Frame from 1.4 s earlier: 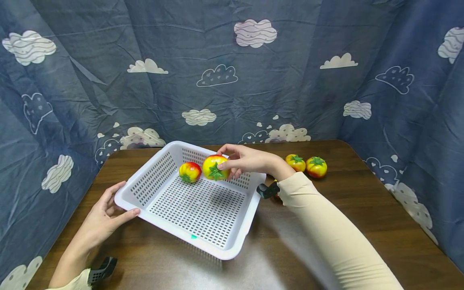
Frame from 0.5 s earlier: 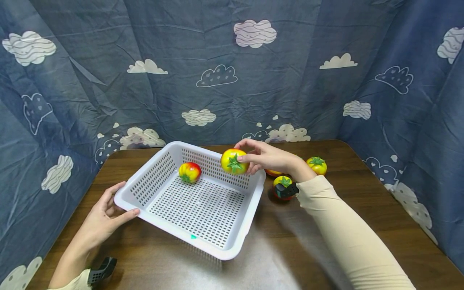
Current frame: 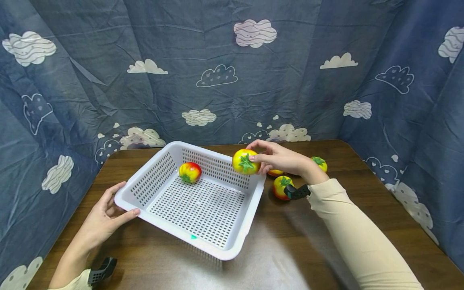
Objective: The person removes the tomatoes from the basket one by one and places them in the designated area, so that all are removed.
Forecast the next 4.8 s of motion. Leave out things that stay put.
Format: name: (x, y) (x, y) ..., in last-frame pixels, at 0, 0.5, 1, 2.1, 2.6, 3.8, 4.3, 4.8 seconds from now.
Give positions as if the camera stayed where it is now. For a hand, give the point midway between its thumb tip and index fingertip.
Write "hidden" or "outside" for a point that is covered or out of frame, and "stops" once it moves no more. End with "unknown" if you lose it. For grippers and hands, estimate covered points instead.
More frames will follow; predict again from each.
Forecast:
yellow-red tomato: (246, 162) (257, 163) (271, 164) (298, 172) (306, 176) (313, 182) (315, 186) (314, 190)
right hand: (255, 155) (265, 157) (279, 158) (306, 166) (316, 168) (324, 175) (324, 180) (323, 184)

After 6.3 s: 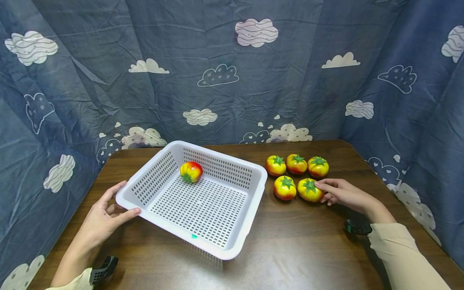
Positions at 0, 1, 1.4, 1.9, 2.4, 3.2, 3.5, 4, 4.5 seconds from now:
right hand: (321, 183) (320, 180) (321, 176) (322, 163) (306, 153) (270, 148) (253, 149) (228, 153) (210, 160)

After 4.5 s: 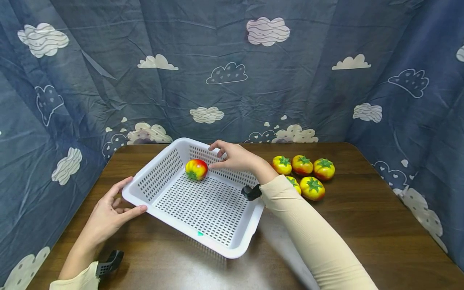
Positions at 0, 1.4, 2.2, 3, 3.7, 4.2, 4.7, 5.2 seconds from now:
yellow-red tomato: (196, 170) (193, 171) (194, 172) (197, 171) (203, 167) (208, 165) (214, 161) (219, 158)
right hand: (217, 158) (200, 170) (200, 171) (204, 168) (210, 162) (215, 160) (220, 157) (227, 154)

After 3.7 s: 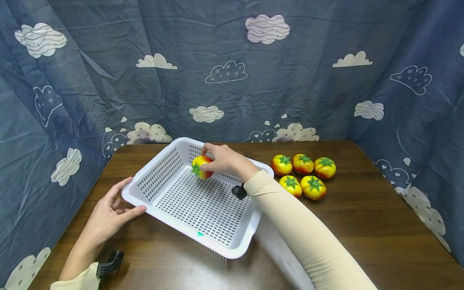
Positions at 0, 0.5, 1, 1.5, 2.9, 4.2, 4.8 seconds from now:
yellow-red tomato: (203, 167) (208, 165) (213, 161) (219, 158) (243, 144) (298, 136) (324, 146)
right hand: (210, 161) (214, 160) (220, 157) (227, 153) (254, 140) (310, 131) (336, 143)

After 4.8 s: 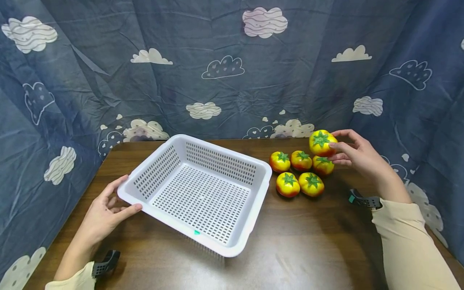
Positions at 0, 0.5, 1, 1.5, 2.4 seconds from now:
yellow-red tomato: (323, 143) (336, 160) (340, 175) (337, 181) (335, 184)
right hand: (335, 140) (348, 156) (352, 170) (348, 177) (347, 181)

